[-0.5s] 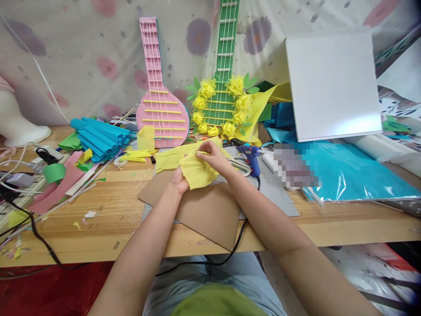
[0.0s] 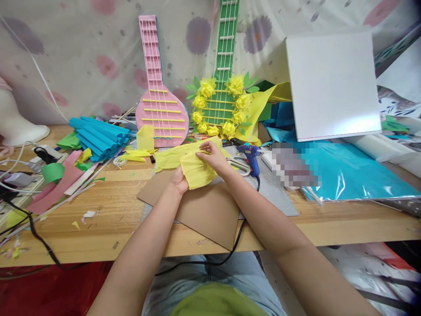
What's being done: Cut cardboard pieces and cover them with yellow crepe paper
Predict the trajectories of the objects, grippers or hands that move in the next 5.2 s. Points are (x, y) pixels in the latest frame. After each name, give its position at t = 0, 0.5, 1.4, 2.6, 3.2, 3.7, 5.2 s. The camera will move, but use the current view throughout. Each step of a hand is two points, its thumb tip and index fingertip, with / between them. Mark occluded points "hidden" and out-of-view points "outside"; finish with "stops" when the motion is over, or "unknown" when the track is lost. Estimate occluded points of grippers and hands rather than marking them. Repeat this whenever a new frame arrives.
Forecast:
small yellow crepe paper piece: (197, 169) (199, 169) (194, 164) (196, 157) (194, 163) (193, 164) (191, 158)
left hand: (189, 153)/(201, 153) (193, 158)/(192, 155) (184, 154)/(182, 152) (195, 158)/(190, 154) (192, 157)/(185, 155) (191, 158)/(181, 155) (184, 153)/(181, 152)

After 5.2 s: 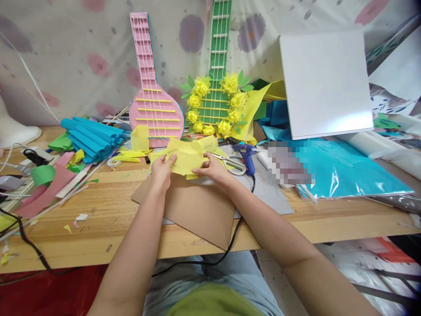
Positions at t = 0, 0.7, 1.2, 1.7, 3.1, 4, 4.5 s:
small yellow crepe paper piece: (185, 158) (189, 153) (194, 158) (192, 164) (193, 162) (178, 165) (163, 157)
white-handled scissors: (229, 162) (229, 162) (229, 162) (229, 162) (229, 162) (222, 157) (222, 159)
left hand: (178, 153)/(175, 152) (193, 162)/(187, 156) (187, 158)/(183, 156) (185, 157)/(179, 155) (173, 154)/(175, 153) (180, 158)/(175, 152) (174, 159)/(176, 149)
right hand: (192, 170)/(200, 158) (193, 167)/(200, 155) (196, 167)/(200, 155) (198, 166)/(203, 157) (207, 152)/(211, 150) (231, 159)/(226, 155) (234, 163)/(230, 160)

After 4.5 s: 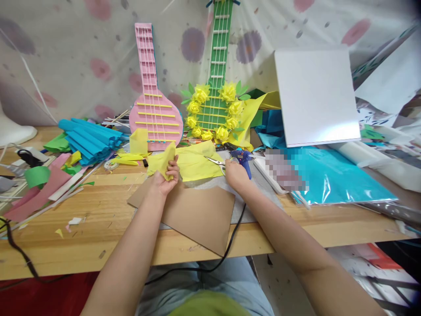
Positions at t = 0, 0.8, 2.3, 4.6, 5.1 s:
small yellow crepe paper piece: (162, 161) (160, 161) (177, 168) (181, 169) (182, 169)
white-handled scissors: (220, 164) (217, 161) (219, 167) (205, 170) (205, 170)
left hand: (173, 163)/(175, 153) (175, 162)/(173, 159) (174, 160)/(167, 155) (180, 159)/(175, 158) (179, 159)/(176, 158)
right hand: (231, 168)/(228, 165) (224, 169)/(223, 162) (244, 172)/(250, 169) (197, 174)/(208, 178) (197, 175)/(209, 178)

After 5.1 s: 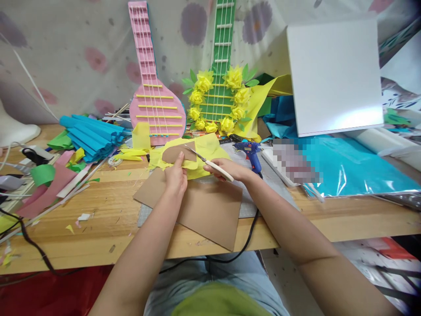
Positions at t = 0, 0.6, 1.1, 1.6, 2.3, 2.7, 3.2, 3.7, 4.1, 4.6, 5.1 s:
small brown cardboard piece: (180, 153) (183, 153) (183, 153) (184, 154) (186, 154) (189, 154) (188, 153) (188, 154) (192, 156) stops
small yellow crepe paper piece: (186, 163) (190, 163) (190, 164) (190, 164) (191, 165) (195, 166) (195, 165) (194, 165) (198, 169) stops
left hand: (183, 153)/(180, 152) (188, 153)/(183, 151) (188, 153)/(182, 151) (188, 154)/(182, 151) (189, 155)/(183, 151) (194, 155)/(187, 150) (193, 154)/(186, 150) (192, 154)/(186, 150) (198, 156)/(191, 152) (201, 158)/(195, 155) (201, 158)/(194, 156)

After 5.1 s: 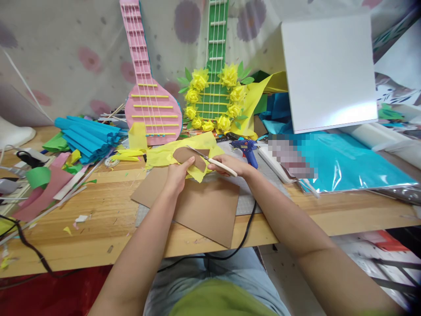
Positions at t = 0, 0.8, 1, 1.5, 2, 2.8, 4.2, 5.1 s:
small brown cardboard piece: (191, 156) (193, 158) (193, 158) (192, 161) (191, 163) (196, 167) (193, 168) (192, 169)
small yellow crepe paper piece: (196, 170) (199, 173) (198, 174) (195, 175) (191, 178) (193, 182) (181, 176) (179, 175)
left hand: (197, 157)/(191, 155) (201, 160)/(197, 156) (201, 160)/(196, 157) (199, 161)/(194, 158) (198, 165)/(193, 160) (205, 169)/(200, 163) (198, 159)/(195, 157) (196, 159)/(196, 156)

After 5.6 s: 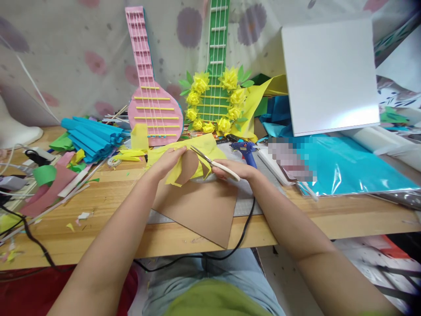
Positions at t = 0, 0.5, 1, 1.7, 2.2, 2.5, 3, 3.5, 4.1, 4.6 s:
small brown cardboard piece: (188, 166) (191, 167) (192, 168) (193, 170) (197, 170) (201, 153) (160, 153) (176, 155) stops
small yellow crepe paper piece: (176, 172) (176, 172) (178, 171) (182, 170) (185, 169) (196, 144) (161, 142) (177, 143) stops
white-handled scissors: (214, 164) (216, 164) (215, 162) (217, 157) (218, 152) (224, 150) (216, 165) (210, 163) stops
right hand: (210, 173)/(218, 173) (211, 173)/(220, 173) (211, 172)/(219, 170) (210, 164)/(218, 167) (206, 163)/(213, 161) (208, 152)/(215, 154) (210, 175)/(219, 175) (207, 170)/(216, 174) (205, 169)/(217, 174) (209, 170)/(219, 174)

